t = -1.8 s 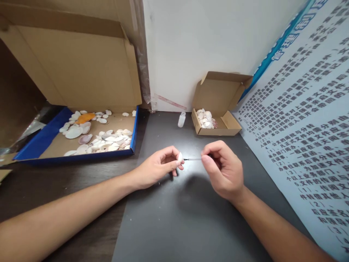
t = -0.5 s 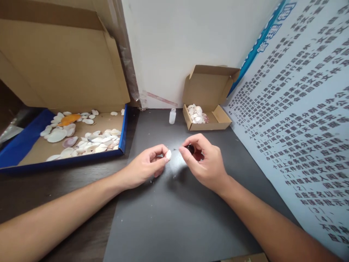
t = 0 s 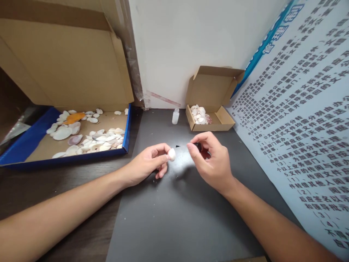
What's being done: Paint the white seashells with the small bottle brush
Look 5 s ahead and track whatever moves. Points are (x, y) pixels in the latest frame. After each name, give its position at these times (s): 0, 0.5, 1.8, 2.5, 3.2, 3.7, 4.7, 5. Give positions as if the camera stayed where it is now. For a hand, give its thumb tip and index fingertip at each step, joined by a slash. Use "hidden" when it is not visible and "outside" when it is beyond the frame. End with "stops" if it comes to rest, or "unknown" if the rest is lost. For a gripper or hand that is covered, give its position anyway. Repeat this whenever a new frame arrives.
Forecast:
small brush with black cap: (190, 146) (188, 151) (186, 152) (185, 154) (184, 156) (186, 152) stops
right hand: (188, 147)/(192, 149) (186, 148)/(193, 152) (185, 152)/(190, 152) (185, 152)/(189, 154) (185, 155)/(188, 152) (186, 152)/(187, 150) stops

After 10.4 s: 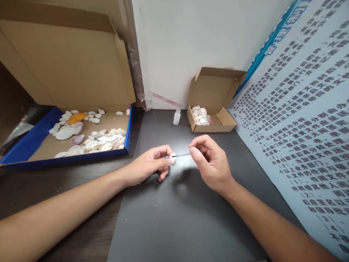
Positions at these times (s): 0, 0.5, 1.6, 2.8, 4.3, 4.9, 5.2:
left hand: (176, 161)/(171, 162) (175, 162)/(171, 162) (175, 156)/(168, 159) (173, 155)/(167, 157) (174, 163)/(170, 163) (175, 162)/(169, 162) (176, 161)/(168, 163)

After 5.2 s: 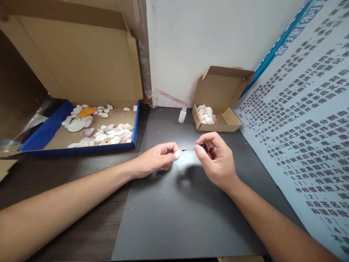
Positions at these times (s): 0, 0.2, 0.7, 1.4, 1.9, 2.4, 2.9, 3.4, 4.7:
small white seashell: (177, 154) (177, 154) (178, 155) (178, 156) (178, 148) stops
left hand: (182, 156)/(174, 157) (183, 156)/(174, 158) (183, 157)/(175, 159) (184, 157)/(176, 160) (179, 151)/(175, 152) stops

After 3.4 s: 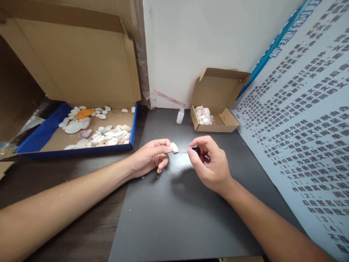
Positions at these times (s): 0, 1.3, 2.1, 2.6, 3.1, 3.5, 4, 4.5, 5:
left hand: (175, 149)/(170, 152) (175, 149)/(171, 151) (175, 150)/(172, 152) (175, 151)/(172, 152) (175, 153)/(171, 153) (175, 152)/(172, 153) (175, 152)/(173, 153) (175, 155)/(172, 154) (176, 156)/(171, 156)

